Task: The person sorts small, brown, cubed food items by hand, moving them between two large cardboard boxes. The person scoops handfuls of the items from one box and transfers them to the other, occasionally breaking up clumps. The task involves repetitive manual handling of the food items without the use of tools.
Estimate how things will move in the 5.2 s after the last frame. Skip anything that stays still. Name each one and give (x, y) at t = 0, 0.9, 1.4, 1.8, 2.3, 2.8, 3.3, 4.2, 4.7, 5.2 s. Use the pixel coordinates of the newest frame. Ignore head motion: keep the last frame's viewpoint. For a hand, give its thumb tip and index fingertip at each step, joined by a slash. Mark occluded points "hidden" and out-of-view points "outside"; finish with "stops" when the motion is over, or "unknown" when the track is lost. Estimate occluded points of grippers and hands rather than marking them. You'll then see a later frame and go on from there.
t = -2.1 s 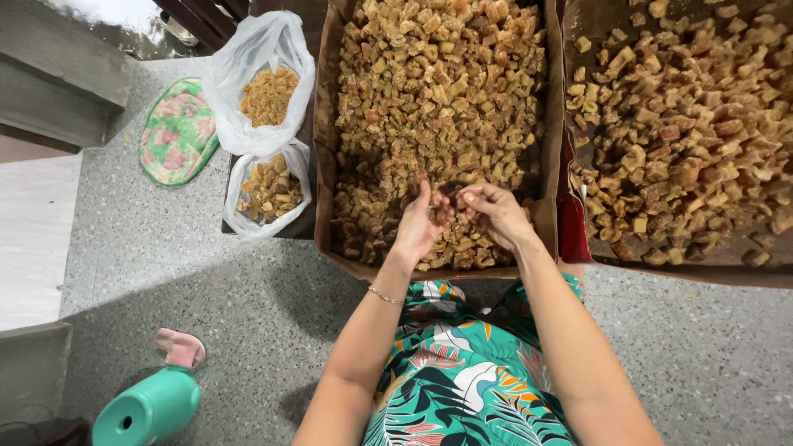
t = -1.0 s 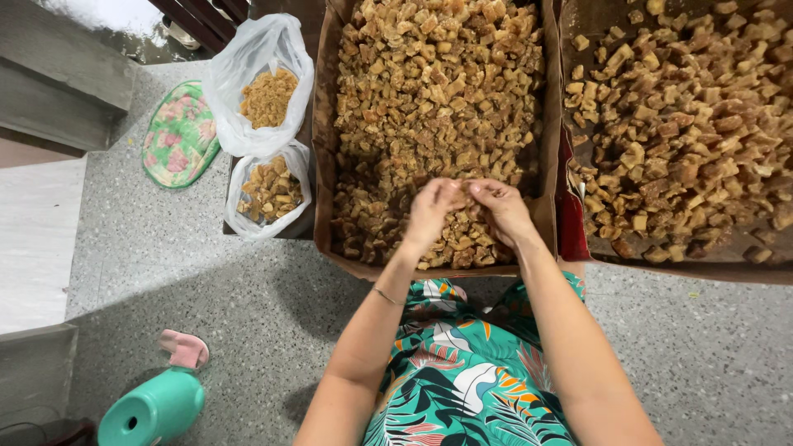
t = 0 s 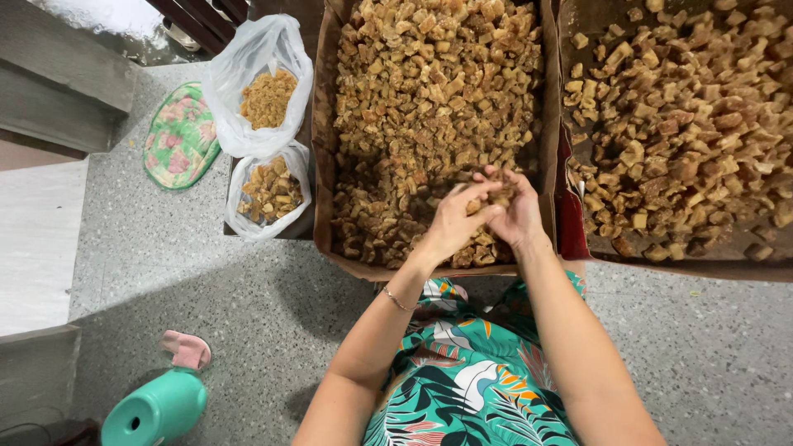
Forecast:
handful of brown food cubes: (497, 197) (470, 189) (471, 198) (470, 195) (496, 196) (537, 185) hidden hidden hidden hidden
left hand: (492, 204)/(494, 186) (452, 181)/(461, 174) (459, 188)/(464, 179) (450, 185)/(464, 182) (487, 188)/(494, 170) (427, 176)/(431, 164) (510, 223)/(499, 176) (480, 174)/(484, 163) (494, 150)/(506, 143) (461, 179)/(476, 164)
right hand: (510, 168)/(489, 170) (489, 179)/(478, 181) (474, 188)/(466, 180) (481, 188)/(472, 182) (508, 169)/(487, 163) (568, 153)/(542, 162) (702, 160)/(748, 143) (515, 156)/(480, 156) (524, 156)/(473, 153) (520, 156)/(470, 152)

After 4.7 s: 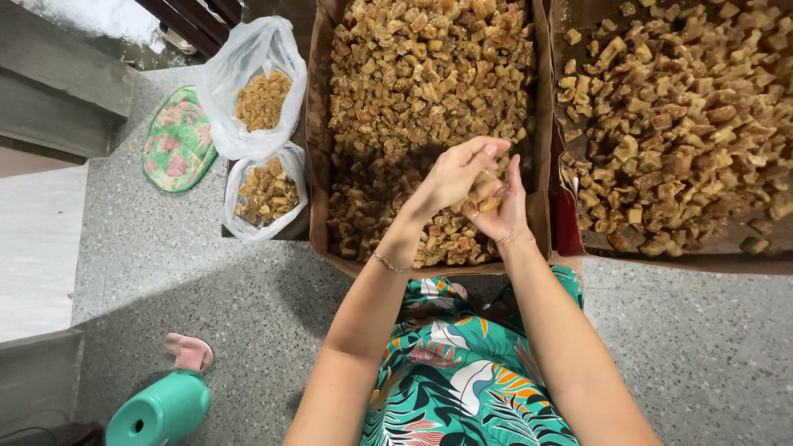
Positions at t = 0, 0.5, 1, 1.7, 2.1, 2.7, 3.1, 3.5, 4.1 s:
handful of brown food cubes: (487, 192) (484, 193) (484, 193) (485, 193) (517, 182) (502, 186) (491, 189) (488, 185) (495, 183)
left hand: (489, 150)/(502, 144) (458, 180)/(472, 166) (471, 175)/(476, 171) (463, 176)/(466, 158) (495, 248)/(493, 226) (423, 198)/(437, 185) (470, 164)/(481, 145) (456, 158)/(463, 144) (475, 171)/(483, 149)
right hand: (520, 157)/(469, 154) (517, 157)/(466, 153) (520, 157)/(468, 154) (515, 163)/(480, 158) (542, 161)/(522, 149) (536, 161)/(504, 148) (517, 161)/(484, 150) stops

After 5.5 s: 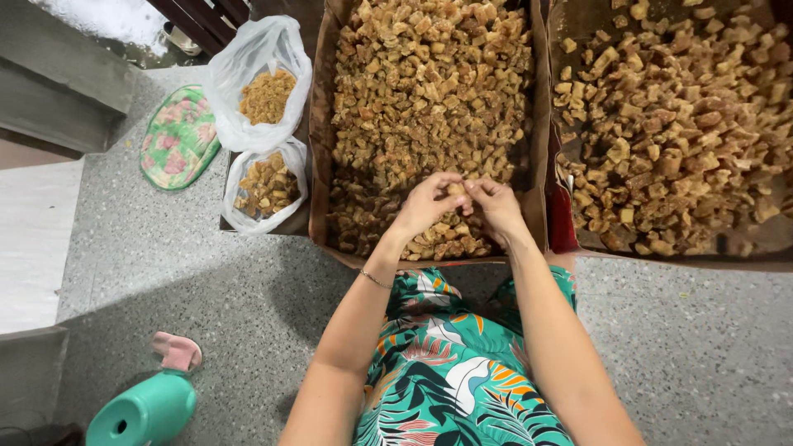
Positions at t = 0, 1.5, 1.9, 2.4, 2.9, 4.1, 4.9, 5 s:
handful of brown food cubes: (458, 191) (495, 200) (504, 201) (506, 201) (477, 186) (486, 182) stops
left hand: (460, 196)/(461, 178) (468, 173)/(473, 156) (423, 234)/(385, 198) (436, 249)/(431, 220) (460, 206)/(479, 152) (472, 173)/(487, 159) (475, 155)/(489, 135) (459, 149)/(471, 131)
right hand: (472, 182)/(464, 186) (521, 165)/(492, 170) (530, 168)/(507, 172) (524, 170)/(509, 173) (511, 159)/(478, 159) (522, 159)/(483, 157) (517, 163)/(489, 152) (520, 161)/(492, 152)

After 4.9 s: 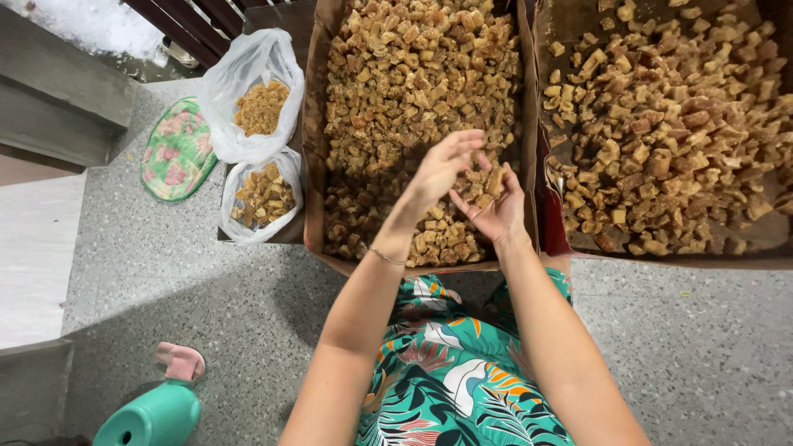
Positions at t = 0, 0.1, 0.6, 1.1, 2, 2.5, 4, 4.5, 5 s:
left hand: (463, 159)/(477, 138) (448, 153)/(459, 135) (440, 247)/(432, 221) (446, 173)/(445, 195) (457, 168)/(467, 149) (481, 162)/(488, 145) (484, 157)/(492, 137) (452, 204)/(449, 189) (486, 198)/(487, 185)
right hand: (506, 166)/(478, 155) (509, 163)/(480, 155) (518, 165)/(499, 159) (506, 167)/(485, 164) (518, 164)/(479, 155) (515, 163)/(484, 153) (516, 162)/(483, 157) (508, 164)/(497, 154) (519, 165)/(497, 158)

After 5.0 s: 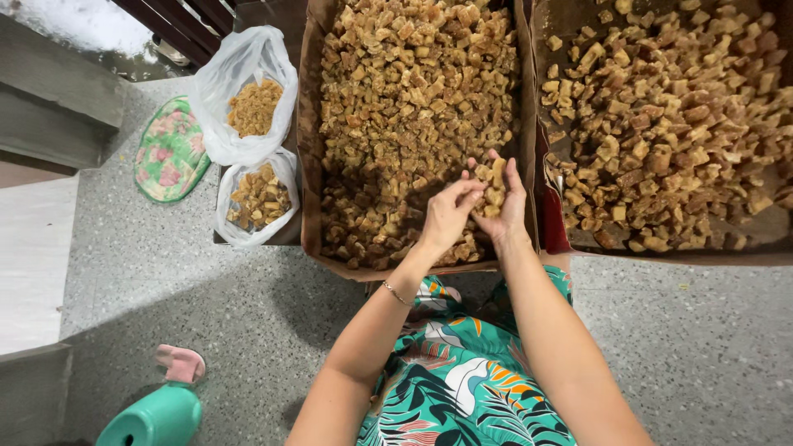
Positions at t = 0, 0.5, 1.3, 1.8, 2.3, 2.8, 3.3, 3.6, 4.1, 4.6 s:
handful of brown food cubes: (489, 188) (489, 188) (489, 188) (511, 180) hidden hidden hidden hidden hidden hidden
left hand: (481, 195)/(483, 182) (474, 186)/(478, 179) (473, 182)/(473, 164) (447, 216)/(422, 179) (447, 219)/(423, 179) (452, 228)/(425, 183) (450, 227)/(423, 183) (448, 226)/(422, 183) (450, 225)/(434, 189) (361, 107)/(349, 93)
right hand: (514, 161)/(492, 154) (514, 160)/(491, 154) (515, 159)/(489, 154) (542, 145)/(522, 147) (697, 112)/(775, 103) (619, 75)/(685, 55) (544, 110)/(565, 76) (602, 174)/(619, 136) (664, 161)/(698, 136) (469, 150)/(470, 122)

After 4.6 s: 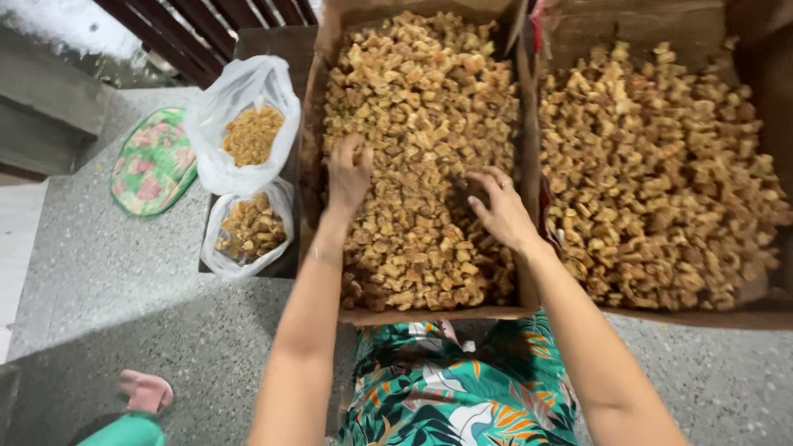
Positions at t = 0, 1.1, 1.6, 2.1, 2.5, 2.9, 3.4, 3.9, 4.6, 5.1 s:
handful of brown food cubes: hidden hidden hidden hidden hidden hidden (490, 216) (479, 225) (464, 231) (486, 235)
left hand: (370, 151)/(358, 137) (427, 247)/(428, 215) (397, 148)/(366, 128) (434, 211)/(421, 186) (436, 260)/(428, 223) (381, 210)/(373, 202) (435, 222)/(434, 220) (431, 197)/(433, 185) (455, 233)/(459, 216) (447, 221)/(451, 210)
right hand: (473, 198)/(474, 172) (434, 254)/(431, 215) (451, 158)/(472, 122) (429, 206)/(436, 179) (453, 258)/(446, 234) (465, 208)/(472, 189) (482, 223)/(487, 204) (482, 231)/(478, 202) (471, 231)/(461, 219) (502, 210)/(481, 211)

